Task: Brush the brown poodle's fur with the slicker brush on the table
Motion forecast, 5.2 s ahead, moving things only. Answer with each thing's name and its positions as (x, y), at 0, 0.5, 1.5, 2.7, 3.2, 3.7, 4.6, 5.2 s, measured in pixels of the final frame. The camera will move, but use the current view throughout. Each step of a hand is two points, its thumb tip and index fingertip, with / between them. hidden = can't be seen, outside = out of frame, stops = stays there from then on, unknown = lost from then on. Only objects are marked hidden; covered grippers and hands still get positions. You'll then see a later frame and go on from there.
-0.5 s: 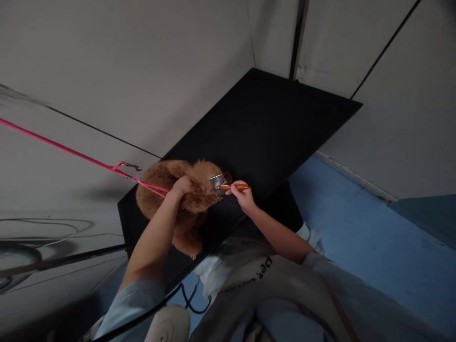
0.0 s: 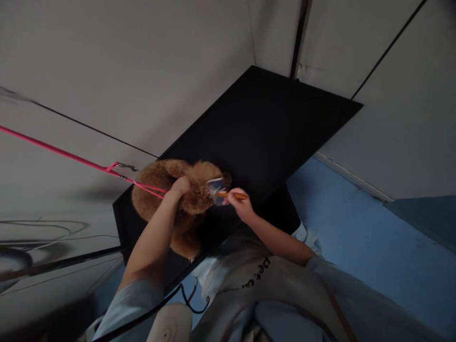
slicker brush with orange handle: (222, 194) (238, 175) (218, 195) (249, 186) (259, 183) (230, 195) (229, 173) (195, 195)
brown poodle: (178, 198) (180, 196) (175, 199) (181, 201) (179, 200) (178, 200) (180, 196) (166, 197)
pink grooming leash: (85, 161) (85, 161) (85, 161) (85, 161) (85, 161) (85, 161) (85, 161) (67, 156)
left hand: (197, 185)/(198, 183) (197, 182)/(197, 183) (205, 175)/(202, 179) (214, 188)/(218, 185) unknown
right hand: (231, 190)/(232, 192) (236, 184)/(237, 185) (225, 197)/(227, 197) (251, 182)/(253, 185) (254, 187)/(256, 189) (242, 193)/(243, 194) (233, 174)/(236, 177) (207, 182)/(211, 185)

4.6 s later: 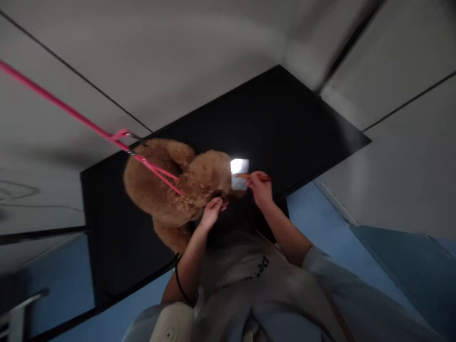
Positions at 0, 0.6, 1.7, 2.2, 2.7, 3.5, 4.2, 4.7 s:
slicker brush with orange handle: (244, 176) (203, 192) (223, 206) (218, 195) (212, 183) (190, 79) (121, 112) (138, 154)
brown poodle: (178, 186) (167, 186) (139, 212) (57, 204) (136, 227) (128, 170) (135, 145) (136, 114)
pink grooming leash: (93, 126) (50, 109) (89, 156) (18, 103) hidden (171, 176) hidden hidden
left hand: (222, 199)/(222, 200) (168, 192)/(175, 190) (99, 225)/(128, 187) (42, 201)/(67, 177) (165, 229)/(171, 241) (127, 3)/(129, 42) outside/(110, 3) outside
right hand: (248, 177)/(249, 181) (221, 181)/(223, 184) (233, 215)/(242, 208) unknown

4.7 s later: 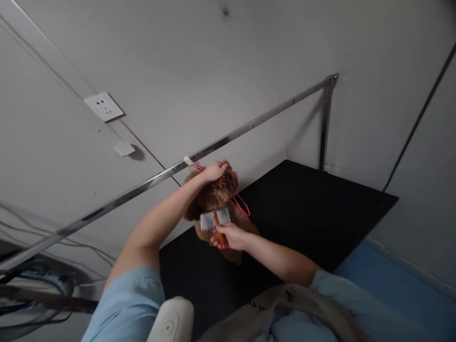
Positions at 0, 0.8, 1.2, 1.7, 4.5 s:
slicker brush with orange handle: (217, 225) (220, 216) (226, 205) (226, 246) (233, 230)
brown poodle: (221, 205) (224, 205) (226, 214) (235, 220) (241, 192)
left hand: (229, 164)/(226, 171) (232, 170)/(226, 178) (231, 170)/(225, 178) (231, 176)/(218, 185) (246, 147)/(245, 154)
right hand: (214, 223)/(215, 227) (219, 219)/(219, 224) (219, 225)/(220, 228) (222, 244)/(225, 249) (227, 225)/(227, 227)

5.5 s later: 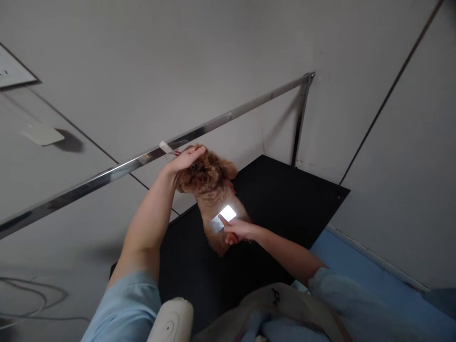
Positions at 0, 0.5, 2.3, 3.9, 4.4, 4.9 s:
slicker brush with orange handle: (225, 221) (216, 202) (191, 216) (153, 210) (202, 207) (181, 252)
brown poodle: (213, 192) (211, 193) (186, 248) (183, 235) (184, 226) (187, 222)
left hand: (209, 147)/(201, 159) (179, 162)/(183, 174) (162, 254)/(148, 220) (80, 206)/(89, 212) (102, 197)/(111, 202) (106, 201)/(111, 206)
right hand: (218, 221)/(221, 224) (220, 206)/(221, 212) (162, 232)/(171, 237) (155, 229)/(157, 219) (209, 229)/(206, 222) (182, 258)/(177, 261)

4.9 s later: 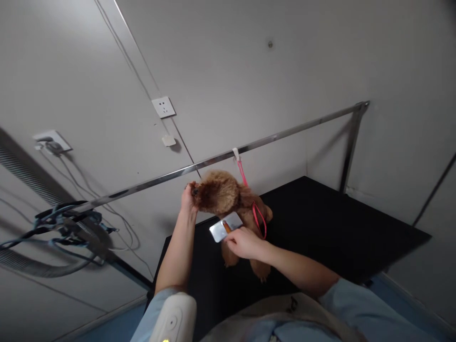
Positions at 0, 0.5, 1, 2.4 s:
slicker brush with orange handle: (227, 228) (220, 202) (235, 227) (220, 226)
left hand: (195, 180)/(195, 184) (203, 174)/(202, 178) unknown
right hand: (228, 232)/(223, 234) (226, 226)/(219, 224) (230, 227)/(224, 227) (227, 231)/(220, 222)

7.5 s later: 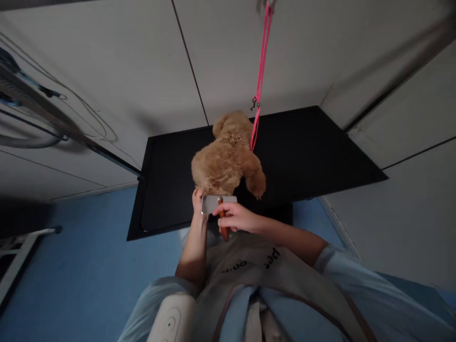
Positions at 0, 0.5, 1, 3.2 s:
slicker brush with orange handle: (221, 210) (218, 205) (215, 238) (258, 168)
brown poodle: hidden hidden (227, 164) (229, 143)
right hand: (217, 224)/(211, 217) (213, 225)/(209, 219) (225, 234)/(215, 231) (256, 177)/(255, 178)

